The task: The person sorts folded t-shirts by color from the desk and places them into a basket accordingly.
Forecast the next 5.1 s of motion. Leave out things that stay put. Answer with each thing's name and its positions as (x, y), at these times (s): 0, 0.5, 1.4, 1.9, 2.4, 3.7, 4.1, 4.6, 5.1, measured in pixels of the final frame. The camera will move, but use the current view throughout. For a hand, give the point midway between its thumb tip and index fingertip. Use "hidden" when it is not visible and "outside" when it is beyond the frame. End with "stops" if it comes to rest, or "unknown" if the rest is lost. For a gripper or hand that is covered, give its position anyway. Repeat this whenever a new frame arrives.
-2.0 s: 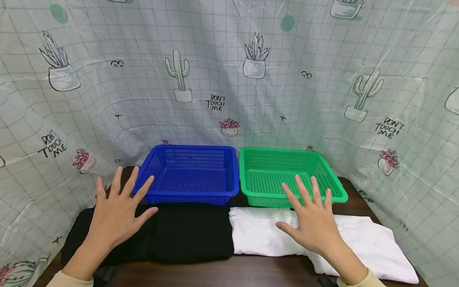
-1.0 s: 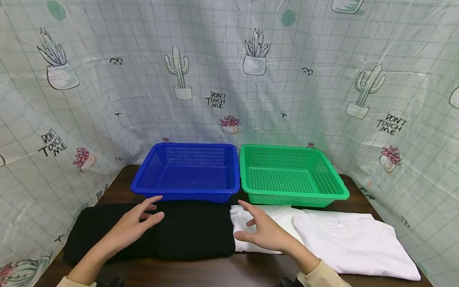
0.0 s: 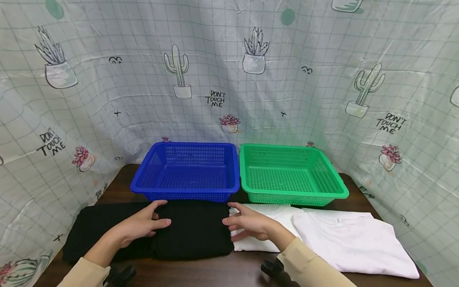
folded black t-shirt: (194, 230) (192, 229) (189, 231) (184, 219) (182, 171) (191, 162) (190, 167) (188, 173) (188, 173)
left hand: (174, 208) (176, 213) (177, 211) (167, 197) (167, 154) (180, 152) (178, 158) (177, 164) (177, 169)
right hand: (227, 211) (223, 211) (214, 217) (215, 203) (212, 162) (214, 154) (211, 159) (209, 166) (209, 169)

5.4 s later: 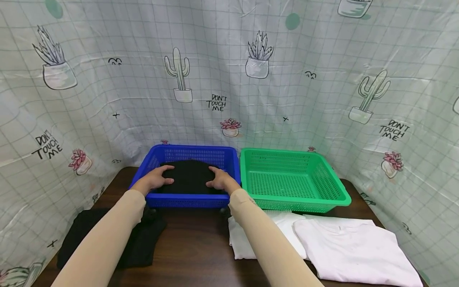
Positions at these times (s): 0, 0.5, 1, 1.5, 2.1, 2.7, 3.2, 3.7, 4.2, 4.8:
left hand: (177, 173) (177, 175) (178, 175) (177, 175) (173, 172) (141, 160) (104, 199) (96, 218) (101, 220) (111, 223)
right hand: (209, 175) (210, 177) (210, 178) (209, 177) (210, 175) (198, 173) (187, 202) (177, 221) (166, 223) (156, 222)

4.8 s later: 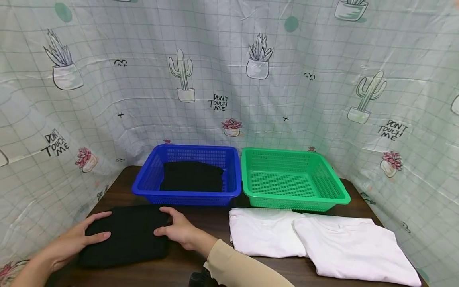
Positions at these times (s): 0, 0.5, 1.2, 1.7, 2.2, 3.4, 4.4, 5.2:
folded black t-shirt: (127, 235) (134, 237) (153, 210) (181, 171) (190, 160) (192, 174) stops
left hand: (115, 220) (123, 222) (136, 192) (165, 155) (177, 148) (179, 165) stops
right hand: (158, 219) (164, 222) (188, 194) (209, 159) (216, 150) (214, 166) stops

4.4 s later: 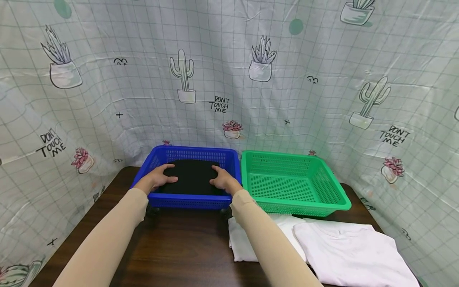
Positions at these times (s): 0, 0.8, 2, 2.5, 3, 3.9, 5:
folded white t-shirt: (262, 238) (262, 238) (262, 238) (262, 238) (262, 238) (267, 239) (247, 239)
left hand: (179, 171) (179, 170) (188, 167) (214, 198) (233, 221) (237, 225) (218, 224)
right hand: (213, 173) (214, 171) (268, 180) (299, 208) (300, 228) (292, 230) (280, 228)

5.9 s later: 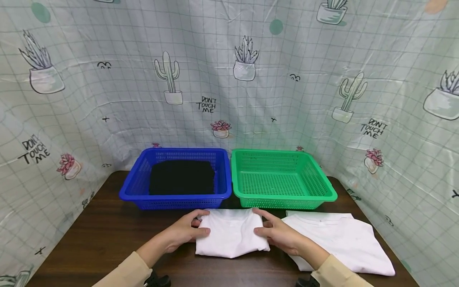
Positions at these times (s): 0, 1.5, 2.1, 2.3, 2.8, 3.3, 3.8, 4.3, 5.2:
folded white t-shirt: (232, 233) (283, 178) (284, 164) (283, 167) (279, 175) (278, 179) (278, 183) stops
left hand: (213, 222) (259, 166) (263, 155) (262, 158) (260, 165) (260, 170) (259, 175) (258, 177) (261, 180)
right hand: (254, 217) (304, 165) (302, 155) (300, 159) (295, 168) (294, 171) (292, 175) (292, 177) (292, 180)

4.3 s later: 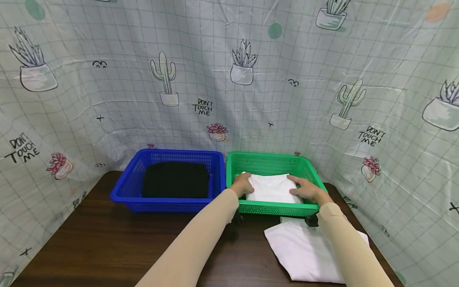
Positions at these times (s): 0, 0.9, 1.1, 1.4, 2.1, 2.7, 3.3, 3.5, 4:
left hand: (254, 181) (256, 184) (257, 184) (258, 181) (264, 174) (279, 219) (288, 232) stops
right hand: (289, 183) (288, 185) (288, 186) (288, 185) (306, 184) (350, 220) (352, 234) (350, 237) (344, 237)

